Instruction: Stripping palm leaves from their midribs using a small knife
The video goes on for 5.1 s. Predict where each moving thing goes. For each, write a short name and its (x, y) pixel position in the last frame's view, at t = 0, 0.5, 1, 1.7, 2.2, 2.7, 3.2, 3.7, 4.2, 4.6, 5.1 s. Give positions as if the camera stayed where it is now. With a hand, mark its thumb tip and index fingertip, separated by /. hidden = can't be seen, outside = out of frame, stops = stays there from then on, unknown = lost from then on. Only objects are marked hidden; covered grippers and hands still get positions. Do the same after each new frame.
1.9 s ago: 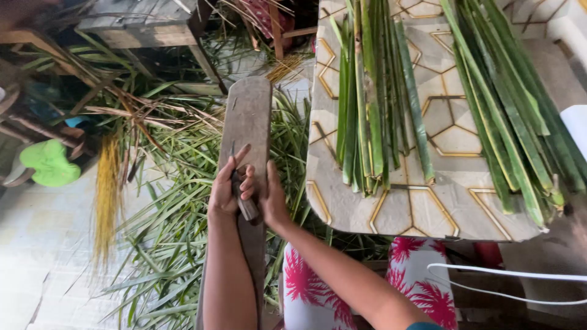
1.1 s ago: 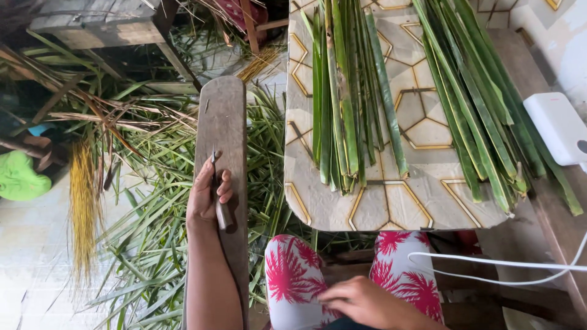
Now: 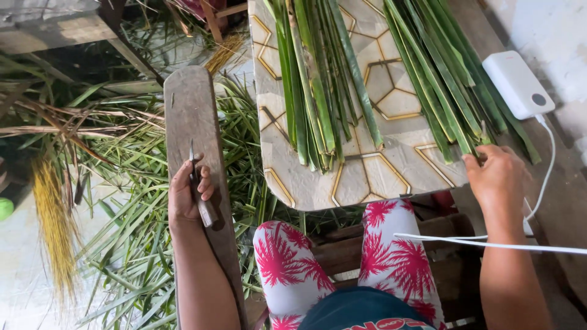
small wooden-handled knife: (199, 188) (198, 188) (215, 189) (271, 189) (270, 186) (229, 183) (226, 192) (217, 189) stops
palm leaflet with thin midrib: (440, 78) (441, 83) (391, 73) (210, 139) (210, 145) (198, 162) (188, 167) (166, 157) (186, 138) (174, 132) (177, 132)
left hand: (191, 163)/(203, 155) (190, 163)/(203, 156) (218, 165)/(226, 149) (285, 157)/(285, 166) (276, 152)/(279, 157) (234, 152)/(234, 159) (233, 165)/(230, 172) (222, 162)/(221, 169) stops
right hand: (467, 156)/(476, 149) (477, 156)/(479, 149) (451, 162)/(443, 154) (385, 179)/(374, 174) (374, 171)/(360, 172) (504, 235)/(518, 212) (304, 211)/(302, 199) (299, 208)/(298, 204) (277, 235)/(273, 238) (280, 234)/(268, 226) (271, 234)/(266, 237)

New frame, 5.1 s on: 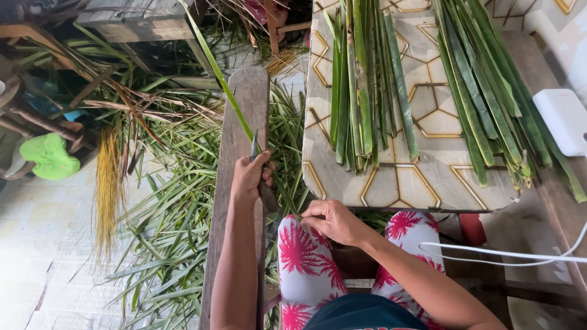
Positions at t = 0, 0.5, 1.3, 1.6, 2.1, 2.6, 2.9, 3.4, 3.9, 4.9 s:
small wooden-handled knife: (261, 174) (266, 180) (260, 173) (264, 177) (296, 238) (298, 235) (296, 237) (283, 229) (273, 221) (291, 237)
palm leaflet with thin midrib: (240, 117) (260, 112) (220, 118) (210, 128) (233, 140) (232, 141) (232, 142) (237, 154) (225, 158) (229, 145)
left hand: (270, 152)/(271, 158) (280, 157)/(281, 159) (264, 149)/(266, 150) (267, 153)/(270, 156) (297, 208)/(304, 207) (301, 212)/(306, 206) (300, 212)/(305, 202) (282, 203)/(286, 196) (270, 197)/(273, 190) (289, 214)/(290, 206)
right hand: (302, 220)/(297, 223) (313, 218)/(297, 220) (315, 192)/(310, 193) (320, 187)/(316, 186) (320, 187)/(317, 184) (313, 194)/(312, 189) (308, 203)/(307, 197) (309, 212)/(308, 208) (331, 240)/(329, 228) (315, 229)/(315, 222)

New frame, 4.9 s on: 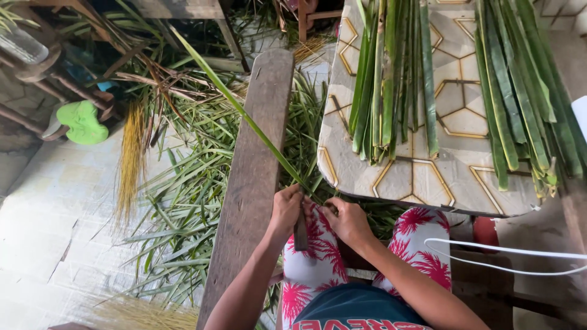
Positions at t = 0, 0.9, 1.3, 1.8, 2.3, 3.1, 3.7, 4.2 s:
small wooden-handled knife: (300, 218) (292, 215) (288, 209) (290, 198) (274, 176) (255, 126) (256, 106) (268, 138)
palm leaflet with thin midrib: (249, 122) (261, 128) (259, 140) (276, 146) (289, 161) (325, 185) (392, 254) (376, 236)
left hand: (301, 196)/(302, 189) (296, 188)/(297, 182) (289, 184)/(290, 178) (291, 174)/(294, 165) (272, 156)/(273, 148) (261, 109)/(264, 109) (261, 87)/(269, 81) (283, 118)/(281, 123)
right hand: (324, 212)/(325, 206) (328, 217)/(327, 215) (337, 226)/(337, 226) (354, 240)/(356, 242) (378, 265)/(378, 265) (416, 299)/(418, 297) (426, 307)/(426, 307) (377, 242)/(372, 242)

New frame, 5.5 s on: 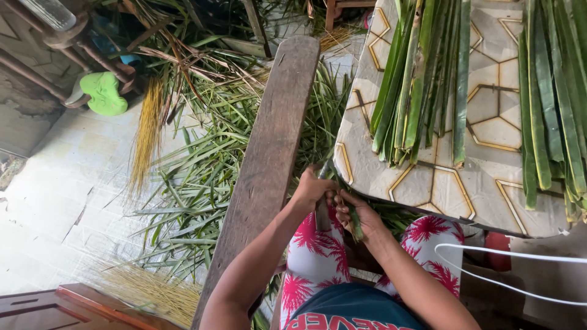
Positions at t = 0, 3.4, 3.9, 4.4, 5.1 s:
small wooden-handled knife: (322, 196) (311, 180) (313, 181) (313, 182) (313, 189)
palm leaflet with thin midrib: (343, 197) (298, 116) (300, 117) (303, 119) (310, 125)
left hand: (335, 185)/(323, 171) (321, 163)/(320, 159) (322, 164)/(321, 159) (327, 163)/(322, 162) (333, 171)/(332, 159)

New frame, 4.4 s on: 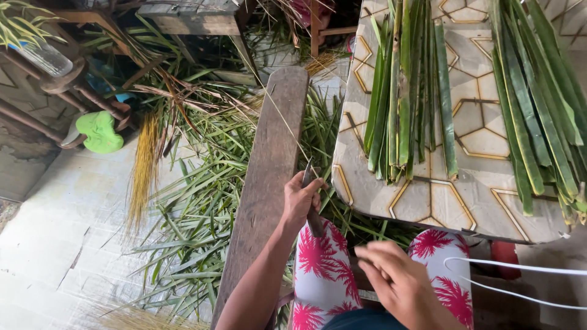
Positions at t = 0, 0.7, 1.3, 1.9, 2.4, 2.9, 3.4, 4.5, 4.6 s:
small wooden-handled knife: (310, 200) (310, 206) (314, 210) (299, 194) (298, 196) (282, 188) (279, 193) (270, 191) (269, 191)
palm leaflet with thin midrib: (295, 139) (302, 145) (299, 154) (312, 176) (309, 175) (302, 186) stops
left hand: (322, 179)/(317, 179) (329, 187)/(327, 175) (337, 199)/(332, 198) (293, 167)/(299, 172) (299, 170)/(300, 167) (280, 165)/(281, 156) (281, 167)/(282, 160) (273, 167)/(274, 165) (272, 168)/(274, 165)
right hand: (363, 267)/(362, 251) (341, 219)/(334, 219) (346, 219)/(341, 217) (360, 238)/(357, 228) (377, 257)/(375, 245) (389, 269)/(385, 255) (391, 278)/(382, 270) (402, 290)/(393, 276) (404, 290)/(395, 277)

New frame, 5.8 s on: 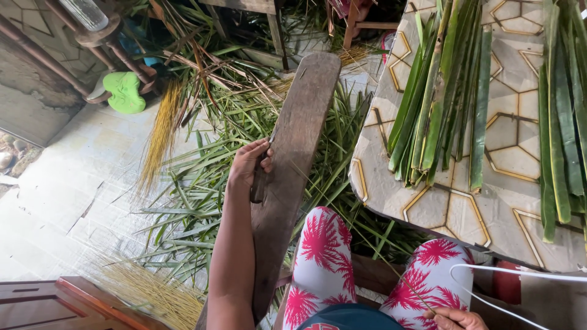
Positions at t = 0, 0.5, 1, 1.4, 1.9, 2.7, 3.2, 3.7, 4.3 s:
small wooden-handled knife: (261, 171) (242, 168) (248, 168) (275, 176) (283, 178) (284, 177) (283, 178) (271, 173) (256, 169)
palm leaflet with thin midrib: (335, 211) (332, 222) (347, 217) (329, 178) (326, 182) (325, 178) (325, 176) (316, 193) (339, 223)
left hand: (268, 144)/(271, 141) (243, 142)/(245, 140) (252, 142)/(257, 137) (288, 154)/(297, 145) (297, 156)/(301, 151) (298, 155)/(302, 149) (296, 153)/(300, 147) (281, 149)/(283, 144) (263, 145)/(265, 143)

